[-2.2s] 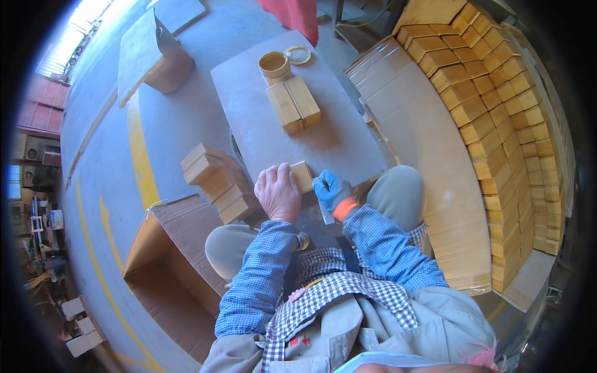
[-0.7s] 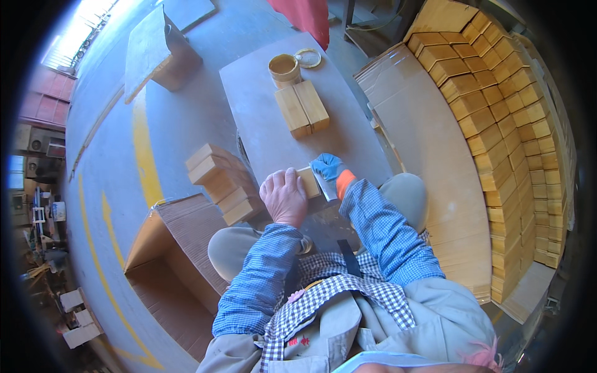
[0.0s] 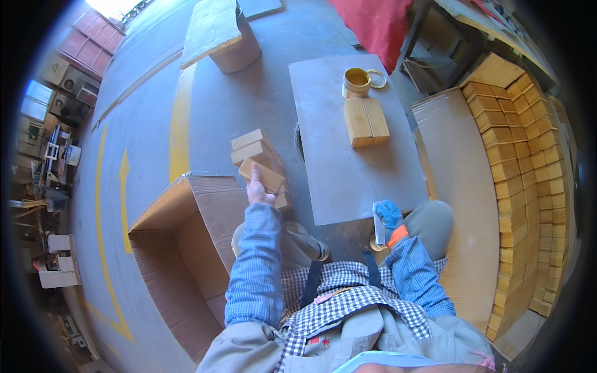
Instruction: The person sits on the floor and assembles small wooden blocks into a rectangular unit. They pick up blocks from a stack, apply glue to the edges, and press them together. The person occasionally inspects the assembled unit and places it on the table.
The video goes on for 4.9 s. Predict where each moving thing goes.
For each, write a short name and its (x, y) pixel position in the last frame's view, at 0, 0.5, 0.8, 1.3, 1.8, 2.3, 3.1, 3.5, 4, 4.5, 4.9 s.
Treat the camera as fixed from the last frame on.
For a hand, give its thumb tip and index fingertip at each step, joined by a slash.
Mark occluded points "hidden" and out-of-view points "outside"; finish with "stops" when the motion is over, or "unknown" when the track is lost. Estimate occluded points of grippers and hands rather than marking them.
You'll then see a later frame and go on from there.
wooden block: (262, 175) (253, 165) stops
wooden block: (357, 122) (357, 122) (357, 122) (331, 164) (352, 192) (351, 186) (354, 186) (354, 186) (355, 185) (349, 192) (351, 189)
flat gray sanding strip: (379, 227) (380, 232) (377, 234) (374, 230) (360, 224) (355, 215) (365, 234) (366, 221) (368, 230) (359, 247) (361, 219)
left hand: (253, 164)/(260, 167) (252, 165)/(256, 170) (353, 122)/(326, 111) (335, 180)/(319, 157) (342, 176)/(339, 164) (343, 172)/(341, 166) (341, 171)/(340, 166) (340, 170)/(340, 166) (339, 167)/(338, 165) (330, 174)/(328, 168) (340, 183)/(337, 171)
right hand: (374, 207)/(377, 212) (376, 212)/(377, 217) (374, 213)/(374, 217) (373, 208)/(372, 213) (359, 202)/(358, 205) (353, 180)/(357, 185) (356, 203)/(359, 207) (353, 190)/(356, 195) (353, 200)/(355, 205) (352, 225)/(353, 227) (357, 196)/(358, 198)

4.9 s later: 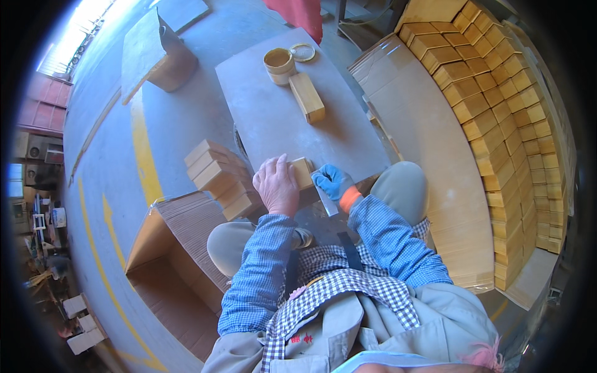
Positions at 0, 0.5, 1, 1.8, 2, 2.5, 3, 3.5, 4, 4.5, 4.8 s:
flat gray sanding strip: (326, 198) (312, 179) (324, 201) (328, 198) (326, 193) (318, 207) (329, 215) (331, 214) (327, 204) (332, 205) (308, 168)
left hand: (290, 170)/(282, 159) (290, 165)/(287, 162) (289, 164)/(286, 162) (289, 162)/(286, 162) (287, 160)/(284, 160) (283, 179)/(269, 166) (286, 168)/(274, 156) (287, 166)/(277, 155) stops
right hand: (315, 176)/(317, 178) (305, 154)/(311, 158) (308, 168)/(315, 175) (309, 173)/(311, 178) (308, 173)/(312, 177) (305, 187)/(309, 188) (316, 193)/(320, 196) (317, 189)/(323, 193) (307, 173)/(311, 173) (308, 178)/(314, 181) (293, 157)/(297, 160)

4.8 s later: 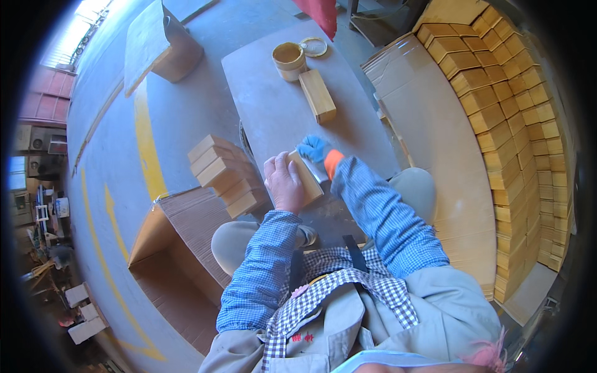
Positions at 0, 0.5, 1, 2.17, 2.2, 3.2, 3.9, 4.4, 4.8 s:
wooden block: (304, 178) (304, 177) (293, 176) (300, 169) (301, 170) (226, 191) (221, 182) stops
wooden block: (317, 96) (317, 96) (317, 96) (317, 96) (317, 96) (317, 96) (317, 87) (289, 162) (300, 175)
flat gray sanding strip: (315, 169) (321, 179) (337, 192) (338, 185) (340, 189) (356, 191) (349, 201) (346, 195) (334, 200)
left hand: (291, 163)/(285, 154) (290, 162)/(285, 154) (287, 184)/(265, 175) (298, 166)/(291, 159) (298, 166)/(292, 159) (215, 188)/(228, 183) (333, 95)/(296, 83) (296, 174)/(281, 152) (294, 168)/(280, 152)
right hand: (300, 156)/(305, 160) (303, 160)/(309, 163) (325, 172)/(325, 174) (312, 160)/(316, 166) (313, 161)/(317, 167) (348, 177)/(345, 178) (341, 179)/(340, 184) (339, 172)/(338, 178) (322, 176)/(325, 180)

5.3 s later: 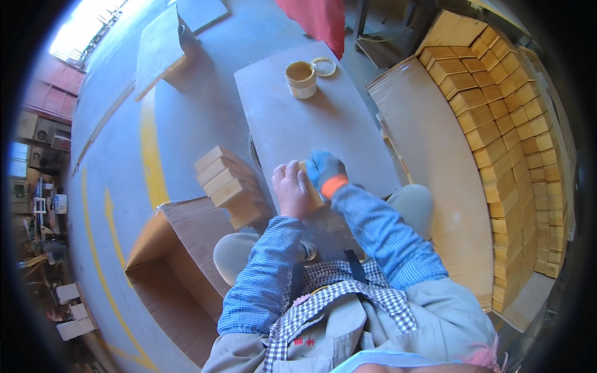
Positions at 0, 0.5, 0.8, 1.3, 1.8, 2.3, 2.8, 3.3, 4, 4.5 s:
flat gray sanding strip: (317, 186) (319, 184) (341, 223) (341, 212) (337, 204) (333, 230) (333, 214) (332, 215) (328, 191) (335, 214)
left hand: (299, 172)/(295, 162) (300, 171)/(296, 162) (300, 171)/(296, 162) (301, 172)/(297, 164) (300, 170)/(297, 163) (290, 177)/(282, 167) (300, 174)/(296, 169) stops
right hand: (310, 162)/(315, 165) (311, 163)/(317, 165) (326, 194)/(331, 198) (320, 187)/(322, 193) (318, 185)/(321, 189) (324, 209)/(325, 211) (326, 187)/(329, 193) (324, 181)/(328, 186) (318, 170)/(321, 176) (319, 181)/(324, 188)

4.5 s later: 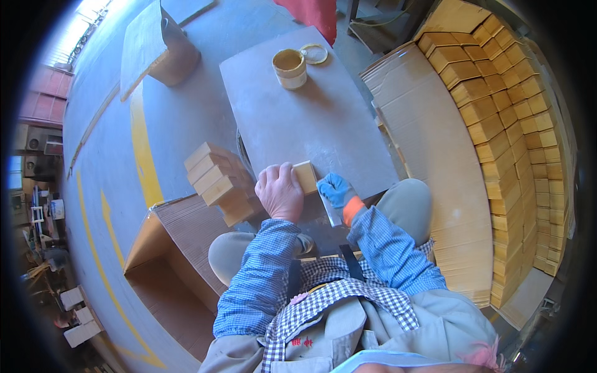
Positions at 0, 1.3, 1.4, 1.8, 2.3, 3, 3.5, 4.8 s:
flat gray sanding strip: (330, 209) (320, 194) (305, 174) (321, 190) (317, 177) (345, 211) (333, 196) (327, 183)
left hand: (293, 172)/(290, 167) (293, 174)/(279, 161) (293, 173)/(279, 161) (293, 172)/(281, 161) (291, 172)/(280, 161) (289, 171)/(280, 162) (290, 193)/(269, 180) (298, 177)/(293, 170)
right hand: (313, 175)/(317, 182) (307, 167)/(314, 168) (297, 152)/(304, 153) (308, 169)/(313, 169) (301, 164)/(306, 166) (318, 194)/(324, 198) (322, 174)/(324, 178) (312, 170)/(316, 174)

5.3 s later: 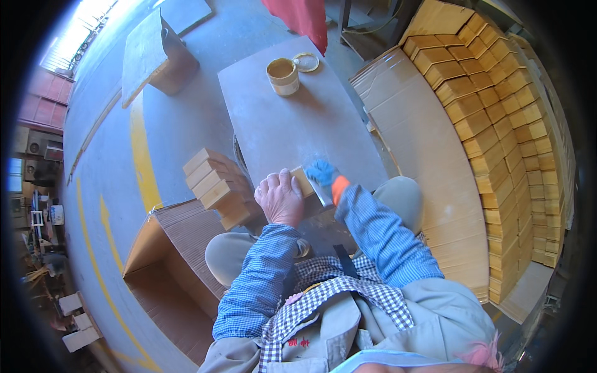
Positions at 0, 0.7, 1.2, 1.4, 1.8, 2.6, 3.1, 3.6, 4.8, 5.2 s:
wooden block: (295, 185) (223, 222) (226, 203) stops
flat gray sanding strip: (319, 191) (360, 156) (350, 169) (381, 199) (487, 291) (487, 282) (492, 282) (487, 299) (364, 174) (363, 166)
row of five wooden blocks: hidden hidden (497, 252) (497, 252) (497, 252) (495, 252) (496, 248) (493, 261) (308, 167) (300, 170)
left hand: (295, 179)/(284, 171) (215, 218)/(224, 211) (238, 206)/(236, 206) (261, 158)/(267, 158) (469, 264)/(478, 250) (483, 247)/(484, 226) (483, 252)/(484, 228) (495, 240)/(489, 229) (276, 203)/(269, 199) (258, 202)/(260, 199)
right hand: (305, 174)/(308, 178) (358, 130)/(355, 131) (352, 144)/(347, 148) (389, 179)/(380, 175) (498, 284)/(497, 282) (500, 276)/(495, 277) (506, 273)/(501, 274) (499, 288)/(496, 289) (351, 147)/(352, 150) (353, 143)/(351, 148)

